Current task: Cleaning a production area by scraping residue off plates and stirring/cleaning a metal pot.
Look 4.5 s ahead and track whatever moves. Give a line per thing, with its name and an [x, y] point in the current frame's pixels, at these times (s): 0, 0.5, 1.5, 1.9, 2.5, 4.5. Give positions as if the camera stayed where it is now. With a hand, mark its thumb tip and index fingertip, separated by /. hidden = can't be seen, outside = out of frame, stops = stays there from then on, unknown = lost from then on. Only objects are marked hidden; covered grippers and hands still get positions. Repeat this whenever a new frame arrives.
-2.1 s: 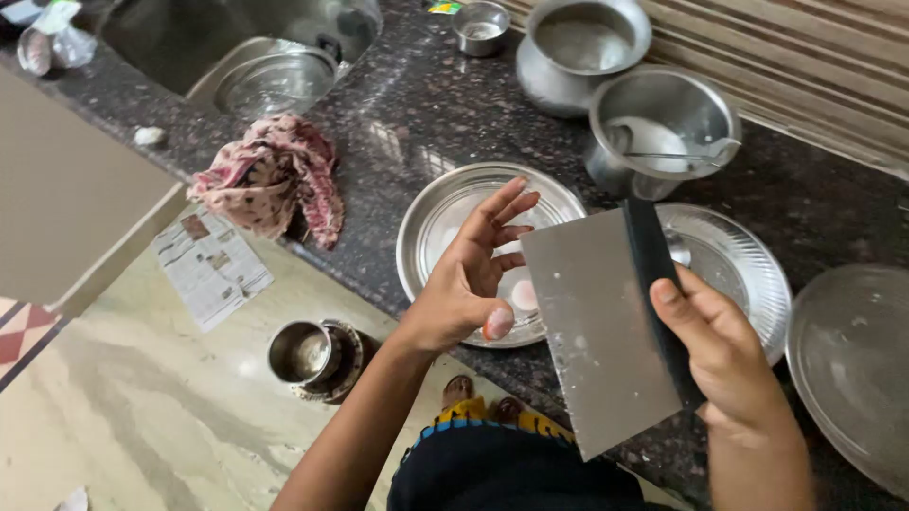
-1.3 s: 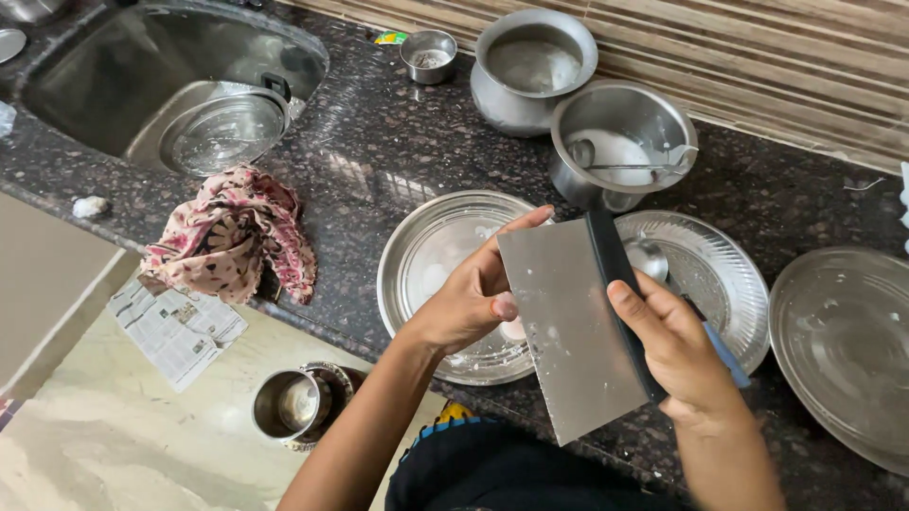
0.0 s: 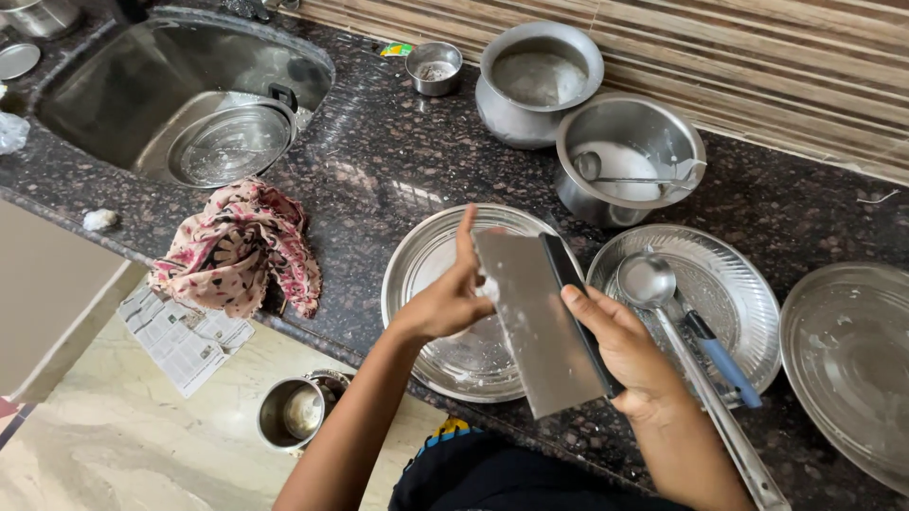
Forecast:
steel scraper with black handle: [548, 321] [617, 322] [574, 321] [595, 277] [558, 274] [637, 260]
left hand: [516, 314]/[468, 202] [479, 326]/[466, 187] [511, 304]/[484, 221] [456, 279]/[461, 265] [491, 273]/[493, 240] [213, 368]/[183, 370]
right hand: [576, 298]/[554, 296] [641, 295]/[613, 291] [608, 297]/[584, 298] [612, 268]/[623, 252] [572, 267]/[588, 250] [683, 253]/[686, 254]

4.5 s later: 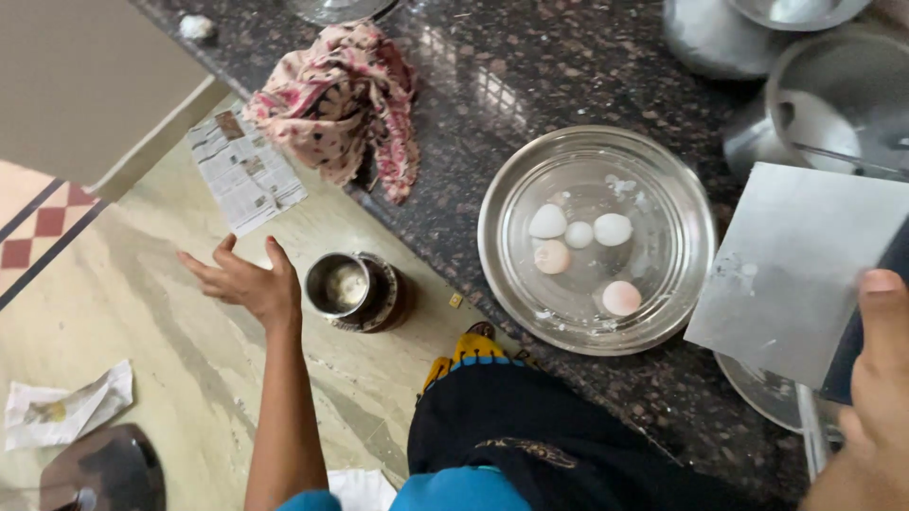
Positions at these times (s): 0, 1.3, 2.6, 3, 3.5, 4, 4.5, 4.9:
steel scraper with black handle: [810, 277] [807, 325] [638, 291] stops
large white wax piece: [612, 229] [612, 229] [533, 281] [425, 367] [314, 409] [344, 407] [342, 430] [338, 460]
small white wax disc: [579, 234] [585, 195] hidden [402, 372] [382, 388] [361, 405] [338, 423] [309, 454]
left hand: [273, 247]/[243, 242] [590, 198]/[599, 191] [510, 269]/[515, 285] [424, 344]/[441, 357] [331, 384]/[364, 382] [338, 390]/[372, 394] [355, 411]/[363, 394] [379, 457]/[324, 429]
right hand: [888, 290]/[877, 288] [860, 326]/[864, 306] [652, 299]/[683, 256] [437, 391]/[437, 344] [343, 420]/[336, 406] [384, 409]/[381, 381] [408, 422]/[406, 403] [426, 417]/[426, 407]

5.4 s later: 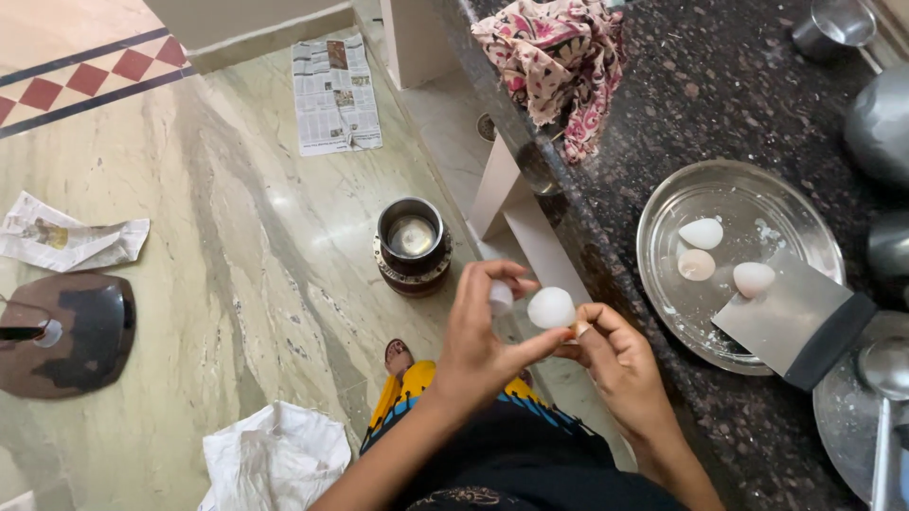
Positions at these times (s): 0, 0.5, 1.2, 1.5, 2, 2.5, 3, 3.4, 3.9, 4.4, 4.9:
large white wax piece: [551, 308] [482, 265] [429, 217] [425, 219] [425, 219] [425, 219] [425, 219] [425, 219] [425, 219] [425, 219] hidden
small white wax disc: [498, 295] [356, 364] [383, 483] [369, 472] [381, 357] [371, 310] [399, 208] [397, 201] [393, 191] hidden hidden
left hand: [561, 333]/[513, 271] [373, 353]/[367, 350] [392, 467]/[389, 468] [383, 457]/[379, 459] [376, 360]/[388, 346] [375, 333]/[397, 323] [374, 414]/[387, 409] [392, 476]/[403, 472] [373, 429]/[378, 426] [470, 281]/[439, 247] [680, 232]/[715, 217]
right hand: [577, 325]/[562, 323] [490, 258]/[495, 256] [441, 210]/[441, 212] [428, 193]/[431, 194] [375, 341]/[366, 320] [380, 320]/[375, 308] [413, 221]/[410, 214] [431, 222]/[430, 223] [465, 214]/[470, 209] [729, 330]/[748, 329] [903, 396]/outside

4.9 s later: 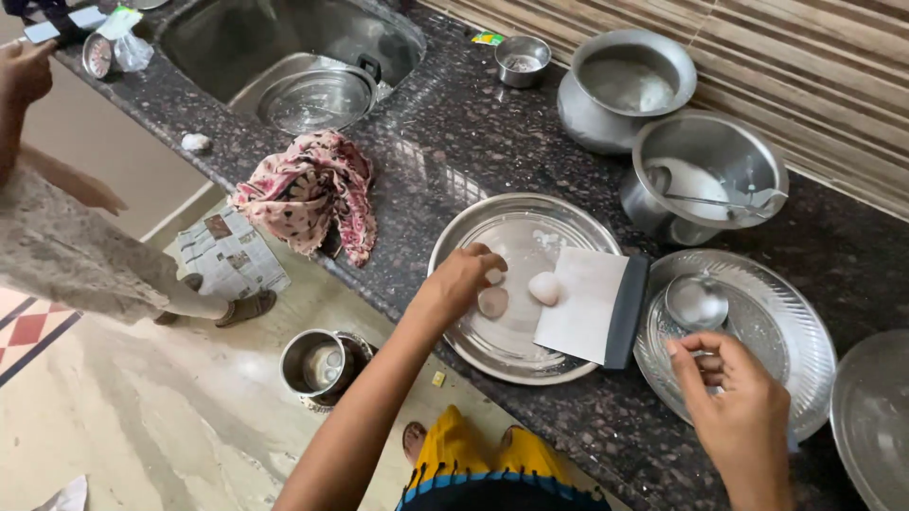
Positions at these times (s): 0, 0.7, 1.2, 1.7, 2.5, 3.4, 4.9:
steel scraper with black handle: [591, 307] [591, 307] [591, 307] [591, 307] [591, 307] [591, 307] [526, 269]
white teardrop wax piece: [494, 274] [368, 379] [269, 430] [247, 348] hidden hidden hidden
pink rounded wax piece: [545, 288] [545, 288] [545, 288] [545, 288] [545, 288] [545, 288] [496, 279]
left hand: [484, 280]/[500, 257] [377, 391]/[379, 366] [277, 458]/[274, 443] outside [260, 469]/[266, 470] [478, 338]/[458, 286] [489, 282]/[497, 274]
right hand: [674, 351]/[681, 344] [400, 396]/[391, 359] [293, 420]/[299, 419] [263, 352]/[263, 343] [292, 364]/[295, 357] [579, 365]/[598, 347] [542, 298]/[565, 262]

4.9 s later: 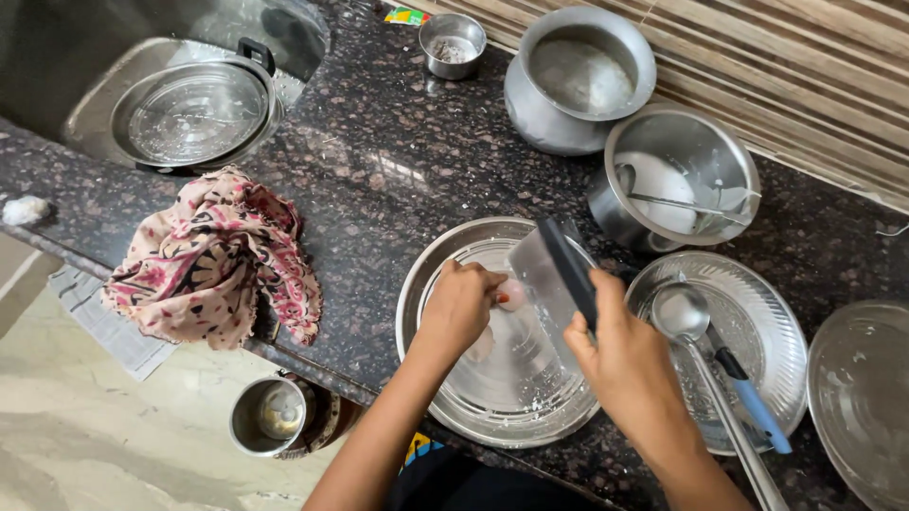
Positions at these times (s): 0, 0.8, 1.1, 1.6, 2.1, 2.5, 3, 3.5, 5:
steel scraper with black handle: [554, 288] [559, 289] [564, 286] [562, 288] [557, 283] [571, 290] [560, 289] [555, 315] hidden
pink rounded wax piece: [508, 294] [520, 297] [520, 297] [520, 297] [520, 297] [520, 297] [520, 297] [477, 308] [195, 441]
left hand: [495, 293]/[501, 281] [557, 165]/[524, 125] [572, 226]/[572, 188] [561, 230]/[566, 197] [546, 205]/[560, 189] [560, 212]/[563, 195] [493, 207]/[488, 176] [484, 302]/[475, 281] outside
right hand: [575, 316]/[596, 272] [561, 314]/[578, 270] [562, 307]/[584, 275] [564, 302]/[580, 272] [565, 291]/[570, 256] [571, 302]/[582, 268] [579, 305]/[597, 276] [595, 329]/[603, 304] [235, 431]/[232, 410]

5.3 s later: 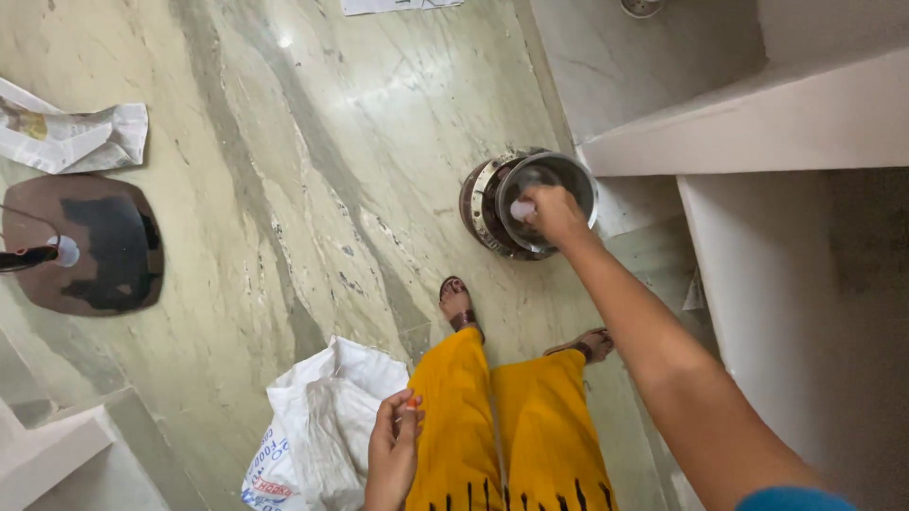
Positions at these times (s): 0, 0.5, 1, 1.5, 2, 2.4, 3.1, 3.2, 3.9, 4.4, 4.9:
left hand: [412, 409]/[413, 394] [423, 404]/[422, 392] [572, 376]/[565, 365] outside outside outside outside outside outside outside outside
right hand: [527, 218]/[522, 198] [542, 202]/[541, 191] [792, 481]/[808, 478] outside outside outside outside outside outside outside outside

